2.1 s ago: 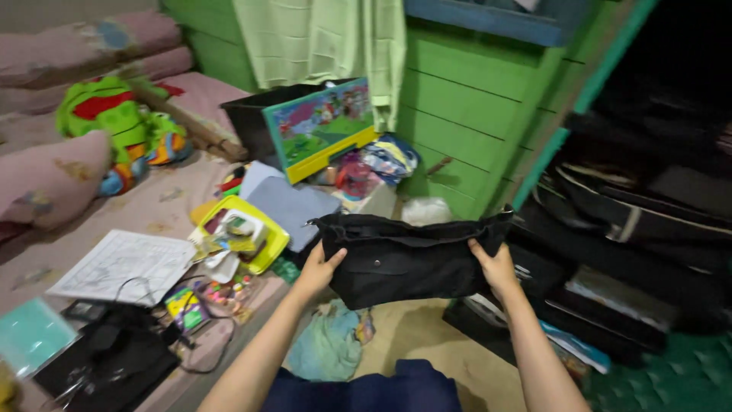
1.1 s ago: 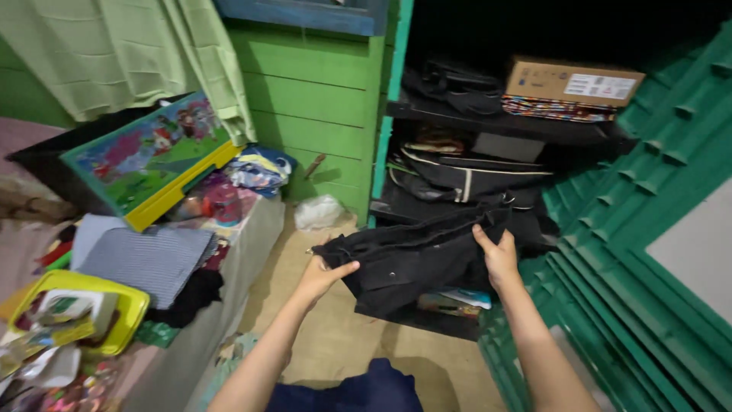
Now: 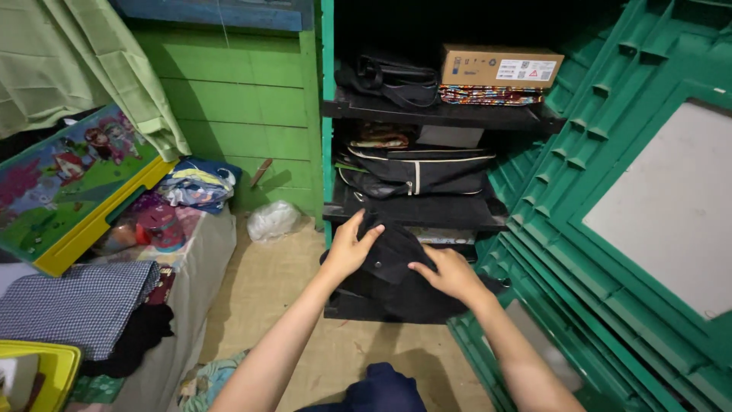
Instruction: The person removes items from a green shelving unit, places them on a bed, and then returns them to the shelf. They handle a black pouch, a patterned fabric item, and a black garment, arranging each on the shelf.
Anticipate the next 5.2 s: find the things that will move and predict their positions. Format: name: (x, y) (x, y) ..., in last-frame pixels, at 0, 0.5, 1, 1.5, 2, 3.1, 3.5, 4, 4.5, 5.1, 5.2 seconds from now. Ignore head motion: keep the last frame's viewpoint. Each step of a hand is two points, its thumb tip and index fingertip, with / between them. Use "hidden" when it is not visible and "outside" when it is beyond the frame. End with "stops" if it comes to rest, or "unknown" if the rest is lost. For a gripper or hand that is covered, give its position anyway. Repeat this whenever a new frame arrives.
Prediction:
black fabric bag with snap button: (406, 272) (401, 252) (401, 221) (403, 178) (408, 167) (398, 255) (380, 261) (382, 269) (380, 267) (374, 268) (373, 268)
left hand: (380, 230)/(377, 212) (351, 245)/(336, 251) (377, 240)/(343, 212) (365, 194)/(334, 165) (365, 172)/(354, 153) (390, 241)/(390, 232) (385, 238)/(382, 232) (392, 240)/(385, 236) (387, 239)/(383, 232) (382, 239)/(378, 235) (380, 242)/(378, 235)
right hand: (415, 268)/(413, 251) (421, 236)/(424, 239) (431, 207)/(433, 205) (446, 201)/(459, 159) (451, 186)/(464, 147) (414, 237)/(406, 219) (404, 249)/(404, 237) (402, 260)/(405, 267) (402, 281)/(403, 278) (388, 276)/(393, 275) (394, 292)/(394, 279)

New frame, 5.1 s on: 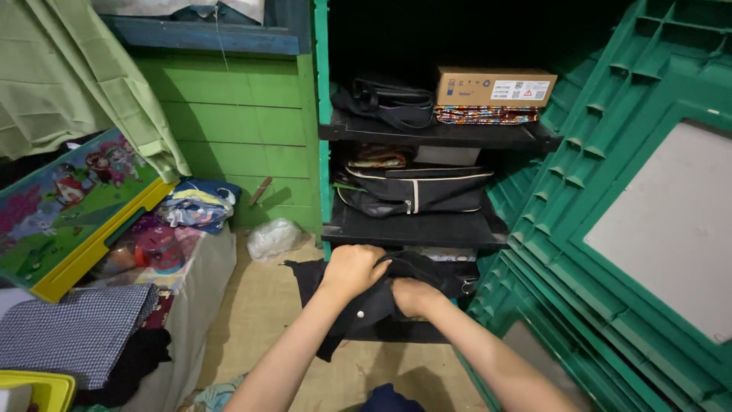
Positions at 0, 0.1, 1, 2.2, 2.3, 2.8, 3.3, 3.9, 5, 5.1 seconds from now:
black fabric bag with snap button: (377, 292) (377, 292) (385, 299) (383, 294) (386, 299) (388, 300) (381, 294) (377, 287) (377, 283) (376, 269)
small white paper scrap: hidden hidden hidden hidden hidden hidden hidden (428, 257) (415, 250) hidden
left hand: (385, 264)/(381, 258) (383, 267)/(381, 259) (395, 274)/(392, 266) (396, 272)/(393, 263) (400, 275)/(398, 266) (401, 280)/(398, 269) (385, 255)/(378, 251) (382, 252)/(378, 247) (389, 249)/(380, 242) (382, 236)/(375, 230)
right hand: (393, 300)/(397, 297) (399, 316)/(398, 302) (397, 289)/(399, 290) (396, 293)/(400, 291) (396, 293)/(400, 291) (402, 297)/(407, 297) (408, 284)/(410, 286) (426, 243)/(429, 224) (417, 264)/(415, 255) (434, 257)/(453, 250)

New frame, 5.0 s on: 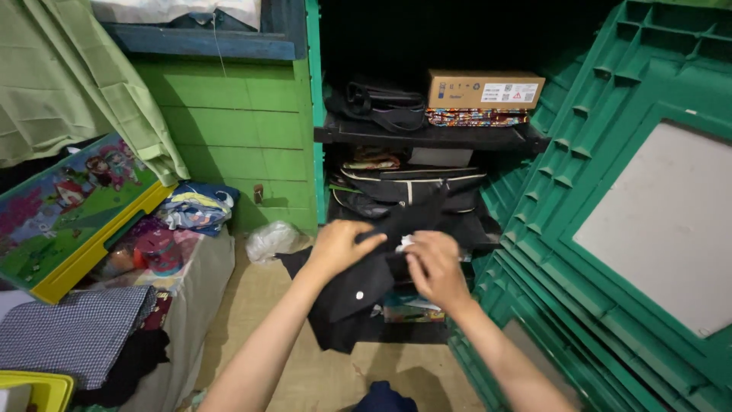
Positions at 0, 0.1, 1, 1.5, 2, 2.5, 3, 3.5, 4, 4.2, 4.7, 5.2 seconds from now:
black fabric bag with snap button: (368, 275) (367, 261) (364, 253) (366, 251) (365, 277) (382, 308) (387, 228) (386, 203) (365, 158) (365, 126) (363, 91) (355, 91)
left hand: (379, 241)/(372, 236) (372, 229)/(366, 224) (358, 224)/(356, 217) (367, 224)/(362, 215) (372, 259)/(362, 250) (381, 268)/(372, 246) (353, 265)/(359, 274) (367, 240)/(342, 211) (335, 166)/(315, 143) (333, 136)/(315, 112) (320, 79)/(316, 51) (354, 85)/(337, 74)
right hand: (407, 256)/(405, 247) (424, 250)/(442, 242) (380, 308)/(378, 303) (371, 314)/(374, 307) (406, 291)/(470, 224) (386, 275)/(385, 263) (416, 215)/(414, 196) (440, 196)/(437, 176) (426, 185)/(406, 148) (424, 164)/(405, 131) (408, 100)/(391, 68) (383, 88)/(375, 71)

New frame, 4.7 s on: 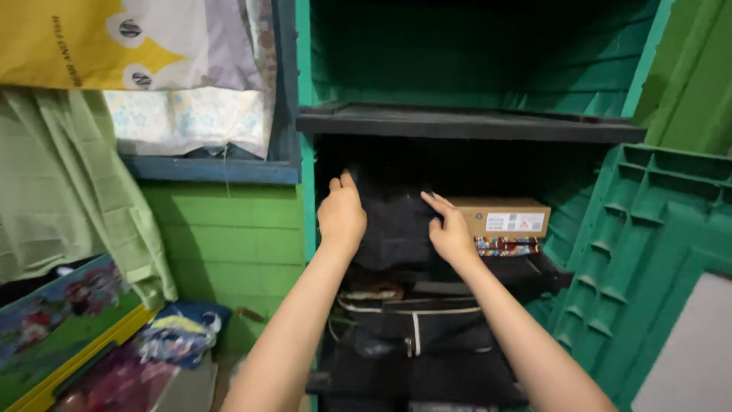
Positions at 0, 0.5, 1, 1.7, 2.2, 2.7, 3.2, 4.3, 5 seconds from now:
black fabric bag with snap button: (391, 217) (382, 215) (377, 220) (377, 218) (378, 219) (378, 219) (378, 219) (378, 219) hidden
left hand: (346, 204)/(343, 179) (380, 209)/(363, 198) (349, 234)/(358, 206) (347, 227)/(359, 195) (383, 229)/(374, 194) (382, 274)/(358, 232) (322, 345)/(293, 301) outside outside
right hand: (437, 224)/(419, 194) (410, 210)/(401, 193) (391, 239)/(390, 214) (402, 223)/(395, 203) (400, 236)/(412, 203) (422, 290)/(430, 256) (384, 345)/(390, 307) outside outside

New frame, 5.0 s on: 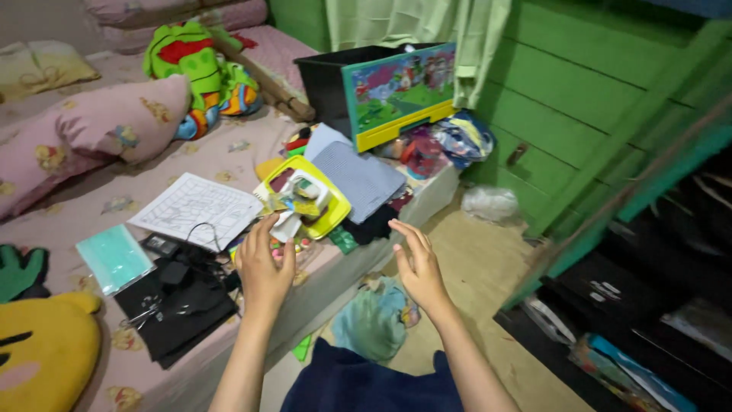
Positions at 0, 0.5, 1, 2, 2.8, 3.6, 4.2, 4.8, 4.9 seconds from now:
flat black Phone Mechanic bag: (177, 311) (177, 311) (177, 311) (177, 311) (201, 303) (199, 301) (220, 300) (149, 283) (130, 297)
bunch of metal safety pins: (149, 311) (149, 311) (149, 311) (149, 311) (149, 311) (173, 322) (188, 328) hidden hidden
left hand: (293, 243)/(279, 217) (228, 281)/(221, 263) (200, 306)/(194, 290) (187, 330)/(143, 325) (210, 334)/(208, 332) (166, 323)/(192, 334) (171, 328)/(195, 327) (158, 322)/(160, 319) (127, 334)/(158, 324)
right hand: (397, 249)/(389, 225) (330, 276)/(322, 261) (278, 294)/(266, 280) (245, 327)/(233, 312) (235, 336)/(210, 312) (240, 305)/(229, 299) (244, 284)/(251, 270) (247, 262)/(218, 251) (232, 280)/(198, 271)

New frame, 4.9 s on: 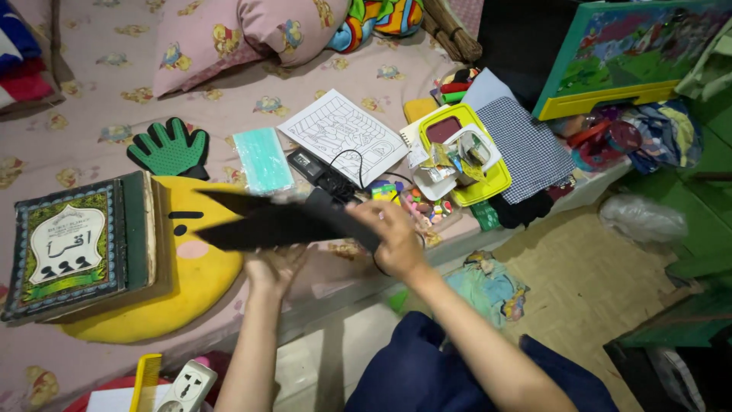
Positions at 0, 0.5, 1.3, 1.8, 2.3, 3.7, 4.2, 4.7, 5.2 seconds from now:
flat black Phone Mechanic bag: (292, 222) (278, 241) (298, 263) (273, 272) (286, 279) (288, 277) (294, 277) (295, 270) (295, 270)
black charger with coiled cable: (332, 192) (332, 192) (332, 192) (332, 192) (323, 197) (361, 186) (401, 168) (413, 180) (394, 217)
left hand: (249, 238)/(271, 236) (233, 236)/(271, 226) (243, 259)/(225, 237) (271, 242)/(281, 245) (287, 266)/(258, 255) (283, 260)/(259, 253) (281, 270)/(242, 245) (379, 220)/(346, 179) (409, 206)/(414, 194)
right hand: (372, 227)/(346, 208) (324, 329)/(301, 253) (348, 260)/(354, 249) (316, 253)/(293, 257) (332, 218)/(322, 206) (377, 170)/(376, 171) (435, 145)/(426, 140) (428, 156)/(423, 147) (438, 167)/(430, 147)

